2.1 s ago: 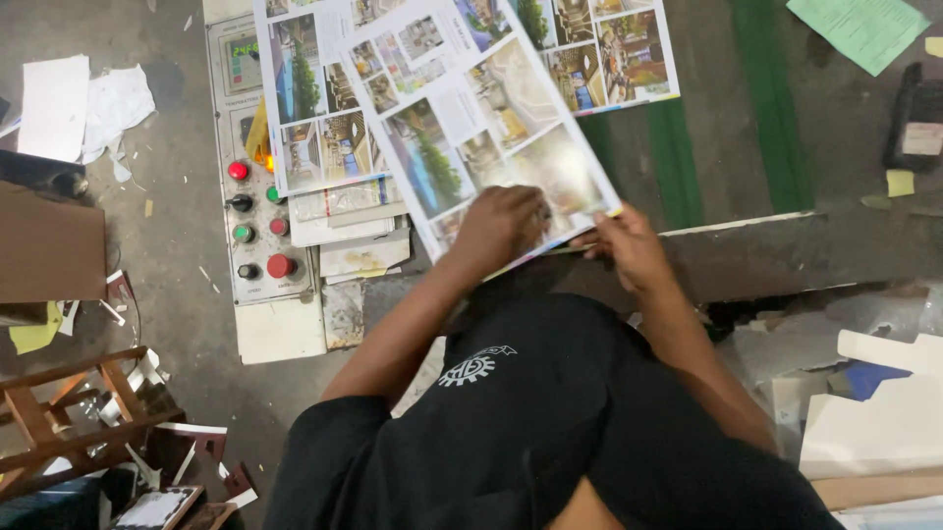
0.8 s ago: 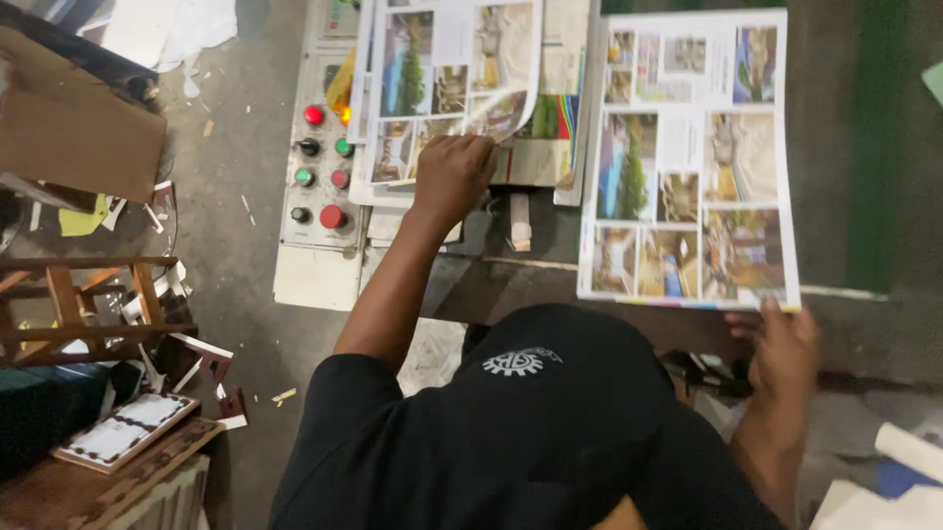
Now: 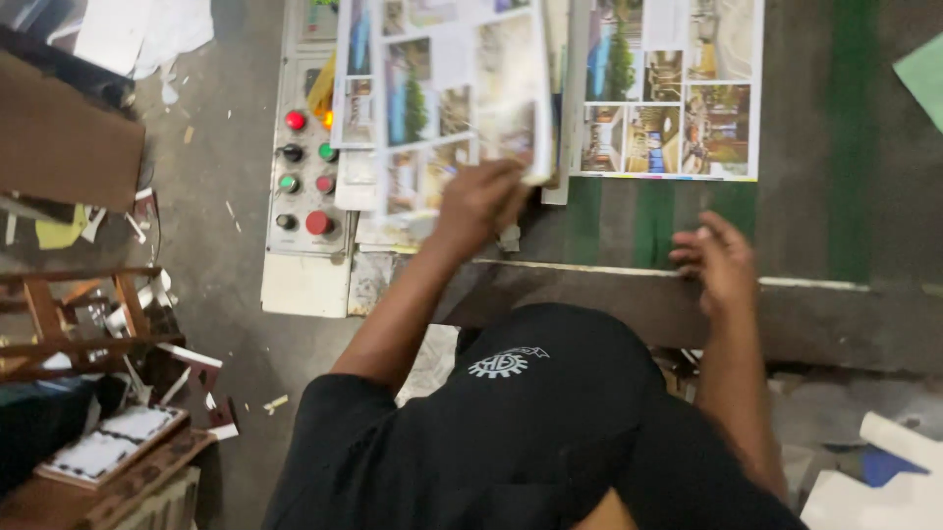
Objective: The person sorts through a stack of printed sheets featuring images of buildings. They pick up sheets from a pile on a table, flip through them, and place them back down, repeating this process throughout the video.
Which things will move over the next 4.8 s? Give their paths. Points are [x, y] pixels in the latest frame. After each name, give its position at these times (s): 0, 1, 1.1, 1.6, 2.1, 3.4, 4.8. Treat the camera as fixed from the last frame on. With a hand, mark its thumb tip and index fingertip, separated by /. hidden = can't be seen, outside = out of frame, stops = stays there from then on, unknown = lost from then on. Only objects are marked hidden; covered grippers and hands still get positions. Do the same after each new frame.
printed photo sheet: [460, 85] [653, 165] [665, 171] [637, 128] [670, 84] hidden hidden
printed photo sheet: [354, 59] [354, 59] [350, 41] [332, 49] [434, 39] [688, 129] [714, 38]
printed photo sheet: hidden hidden hidden hidden [459, 115] [459, 115] [457, 59]
left hand: [521, 189]/[521, 175] [471, 143]/[468, 122] [470, 138]/[463, 128] [399, 85]/[392, 88] [439, 116]/[436, 115] [473, 166]/[463, 122] [489, 135]/[496, 126]
right hand: [702, 233]/[702, 216] [782, 295]/[780, 276] [789, 297]/[788, 273] [752, 249]/[752, 230] [744, 202]/[755, 189] [765, 262]/[769, 246] [679, 239]/[681, 222]

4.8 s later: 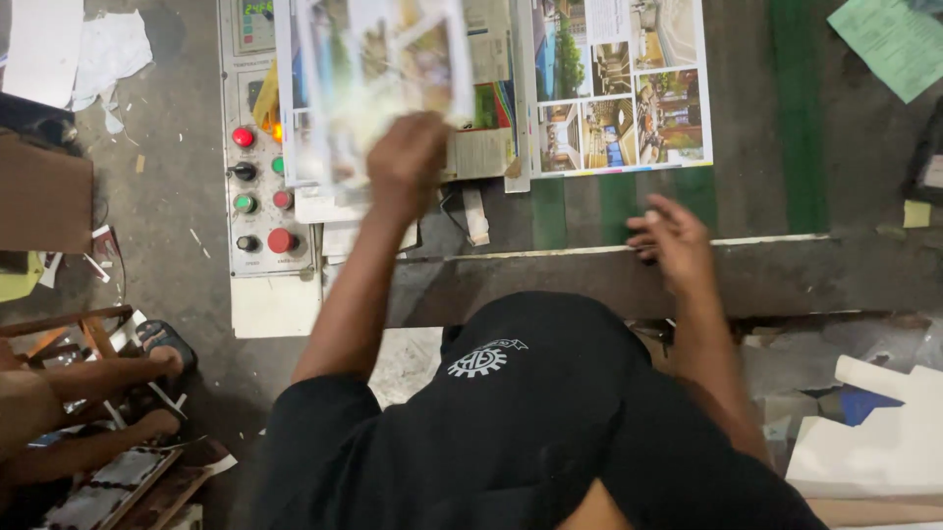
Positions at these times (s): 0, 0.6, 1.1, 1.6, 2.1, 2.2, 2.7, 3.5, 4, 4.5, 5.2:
printed photo sheet: [386, 62] [537, 113] [645, 138] [643, 141] [640, 84] [644, 63] [644, 63] hidden hidden hidden hidden
printed photo sheet: hidden [355, 47] [366, 31] [397, 76] [403, 73] [406, 74] [482, 123] [653, 148] [643, 147] [632, 86] [649, 62]
printed photo sheet: hidden hidden hidden [360, 71] [360, 71] [360, 71] [360, 71] [360, 71] [424, 40] [411, 17] [547, 89]
left hand: [439, 135]/[444, 125] [503, 179]/[501, 168] [424, 160]/[419, 148] [457, 164]/[451, 163] [460, 163]/[456, 159] [468, 169]/[464, 163] [580, 237]/[576, 216] [420, 137]/[417, 126] [401, 114]/[398, 116] [370, 83]/[364, 83] [584, 234]/[581, 205]
right hand: [653, 214]/[654, 195] [664, 218]/[658, 205] [738, 263]/[733, 255] [719, 269]/[716, 258] [710, 211]/[723, 192] [705, 217]/[719, 199] [600, 222]/[591, 204] [766, 261]/[767, 246] [751, 259]/[750, 243] [726, 212]/[746, 193] [582, 204]/[571, 206]

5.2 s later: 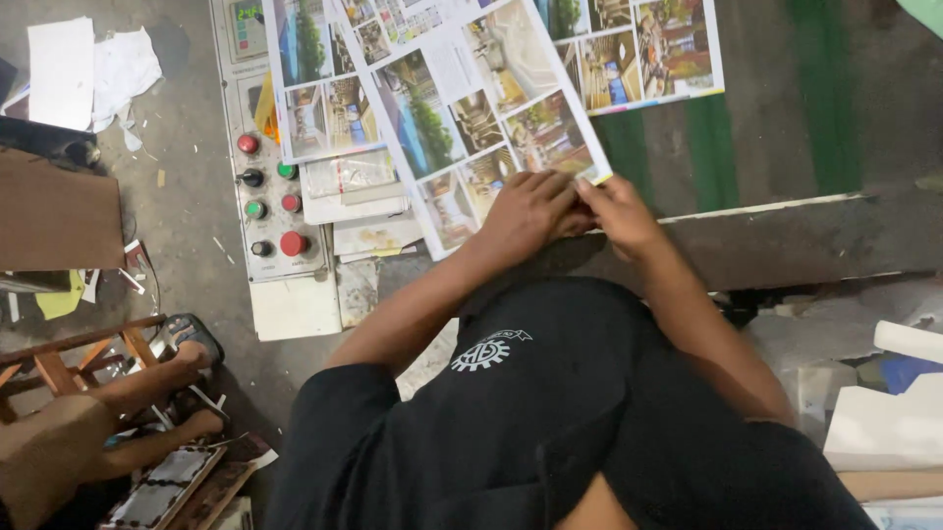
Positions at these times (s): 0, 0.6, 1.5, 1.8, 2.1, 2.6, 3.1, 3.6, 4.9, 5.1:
printed photo sheet: [471, 91] [635, 105] [638, 95] [621, 68] [629, 37] [629, 37] [629, 37] hidden hidden hidden
printed photo sheet: [317, 59] [317, 59] [402, 66] [386, 74] [428, 107] [545, 102] [642, 120] [640, 129] [664, 43] [664, 43]
printed photo sheet: hidden hidden [301, 89] [301, 89] [301, 89] [301, 89] [301, 89] [339, 39] [481, 120] [558, 99]
left hand: [581, 219]/[575, 189] [425, 143]/[403, 99] [434, 130]/[432, 129] [434, 130]/[430, 129] [536, 181]/[531, 166] [467, 157]/[467, 157] [415, 145]/[402, 121] [359, 87]/[352, 94] [552, 202]/[552, 182] [444, 139]/[450, 130]
right hand: [581, 187]/[571, 189] [750, 216]/[744, 212] [724, 209]/[721, 205] [725, 183]/[721, 174] [624, 207]/[616, 192] [681, 192]/[675, 184] [753, 226]/[746, 222] [744, 236]/[738, 232] [607, 201]/[599, 197] [675, 198]/[669, 190]

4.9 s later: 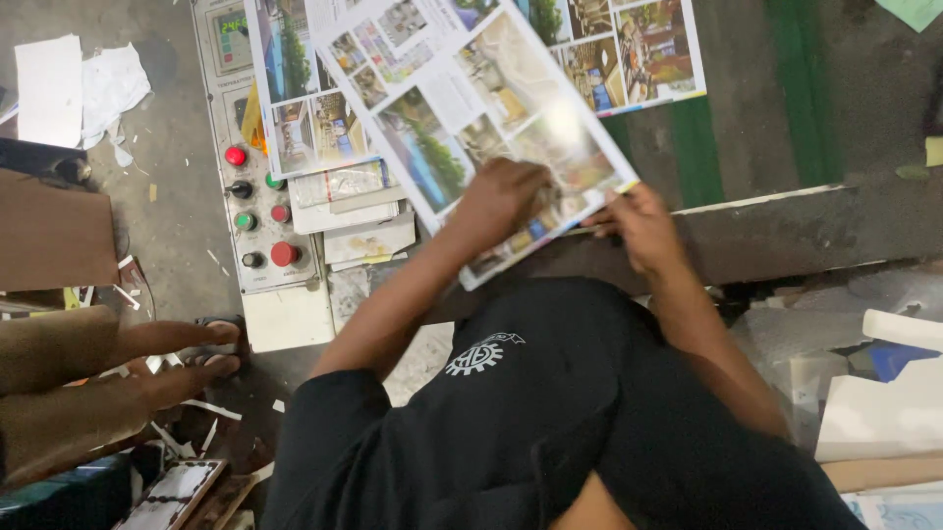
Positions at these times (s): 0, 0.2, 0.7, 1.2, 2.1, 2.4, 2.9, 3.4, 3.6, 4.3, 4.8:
printed photo sheet: [471, 118] [549, 95] [640, 109] [639, 118] [630, 45] [630, 45] hidden hidden hidden hidden hidden
printed photo sheet: [298, 74] [298, 74] [337, 49] [382, 61] [449, 85] [493, 104] [618, 104] [649, 116] [646, 119] [622, 58] [622, 58]
printed photo sheet: hidden hidden hidden hidden [326, 84] [326, 84] [326, 84] [358, 51] [381, 63] [385, 70] [471, 108]
left hand: [547, 199]/[547, 180] [439, 140]/[444, 131] [389, 129]/[392, 127] [406, 119]/[399, 125] [520, 182]/[514, 169] [578, 227]/[575, 201] [457, 173]/[422, 119] [395, 113]/[400, 113] [404, 109]/[399, 116] [431, 145]/[429, 138] [576, 216]/[574, 193]
right hand: [604, 197]/[596, 194] [672, 191]/[665, 184] [751, 221]/[745, 215] [737, 234]/[731, 227] [626, 210]/[623, 191] [591, 205]/[579, 194] [730, 210]/[726, 200] [749, 231]/[745, 223] [743, 235]/[739, 228] [710, 186]/[724, 167] [582, 206]/[570, 197]

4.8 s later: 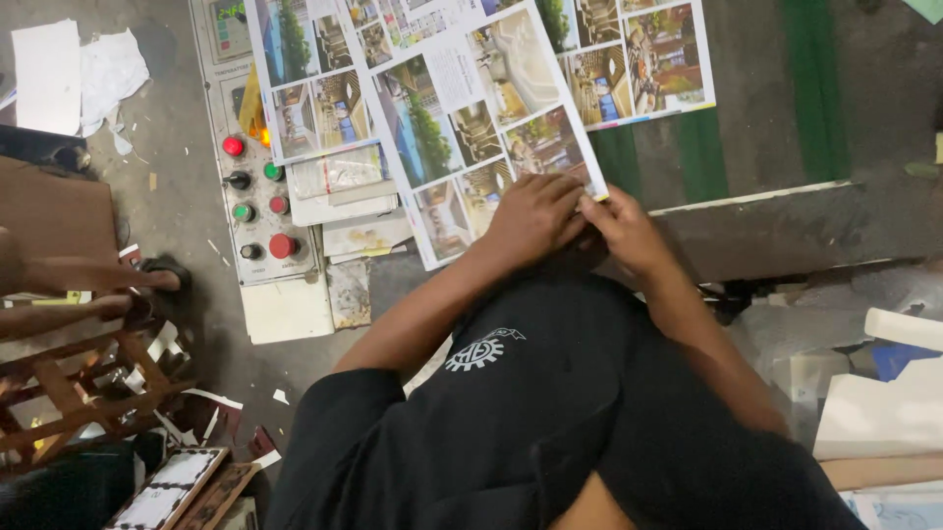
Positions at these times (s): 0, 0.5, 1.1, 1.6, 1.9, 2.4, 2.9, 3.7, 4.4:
printed photo sheet: [471, 103] [595, 99] [651, 113] [645, 102] [636, 65] [655, 30] [655, 30] hidden hidden
printed photo sheet: [302, 59] [302, 59] [302, 59] [350, 34] [358, 29] [429, 54] [529, 96] [655, 104] [623, 60]
printed photo sheet: hidden hidden hidden hidden hidden [324, 49] [324, 49] [346, 28] [382, 55]
left hand: [579, 212]/[578, 189] [423, 137]/[410, 111] [410, 144]/[387, 96] [359, 85]/[357, 95] [377, 110]/[370, 110] [485, 150]/[479, 140] [478, 155]/[476, 153] [362, 82]/[358, 99] [428, 129]/[426, 127]
right hand: [586, 201]/[573, 192] [732, 200]/[728, 188] [769, 225]/[764, 214] [734, 214]/[729, 205] [713, 162]/[708, 153] [625, 195]/[621, 178] [648, 191]/[639, 189] [746, 225]/[739, 217] [709, 163]/[703, 164]

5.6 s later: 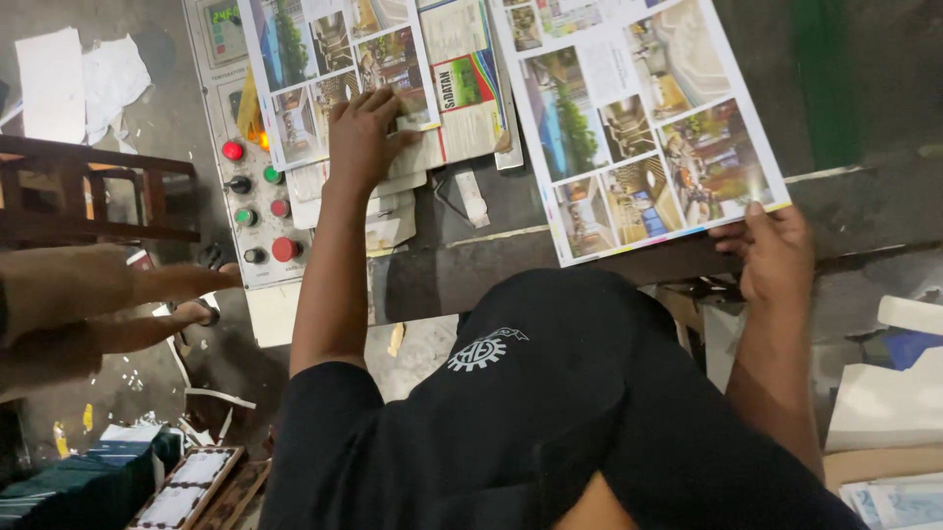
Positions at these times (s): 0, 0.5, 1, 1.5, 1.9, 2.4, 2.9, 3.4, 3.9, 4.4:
printed photo sheet: [631, 96] [646, 109] [633, 77] [637, 38] [637, 38] hidden hidden hidden hidden hidden
printed photo sheet: [339, 41] [324, 34] [339, 39] [370, 52] [492, 88] [635, 92] [653, 106] [639, 82] [640, 34] [640, 34]
printed photo sheet: hidden hidden hidden hidden [365, 54] [365, 54] [372, 32] [403, 44] [397, 38] [508, 85]
left hand: [416, 138]/[400, 109] [352, 77]/[348, 85] [389, 109]/[381, 107] [433, 124]/[429, 118] [584, 218]/[575, 195] [440, 159]/[410, 111] [374, 95]/[366, 100] [409, 119]/[401, 122] [408, 134]/[408, 128] [525, 179]/[524, 166]
right hand: [753, 205]/[746, 199] [751, 225]/[745, 220] [725, 185]/[721, 182] [672, 189]/[673, 169] [598, 187]/[591, 177] [748, 200]/[747, 189] [756, 217]/[753, 206] [723, 188]/[720, 178] [692, 185]/[696, 164] [622, 180]/[615, 172]

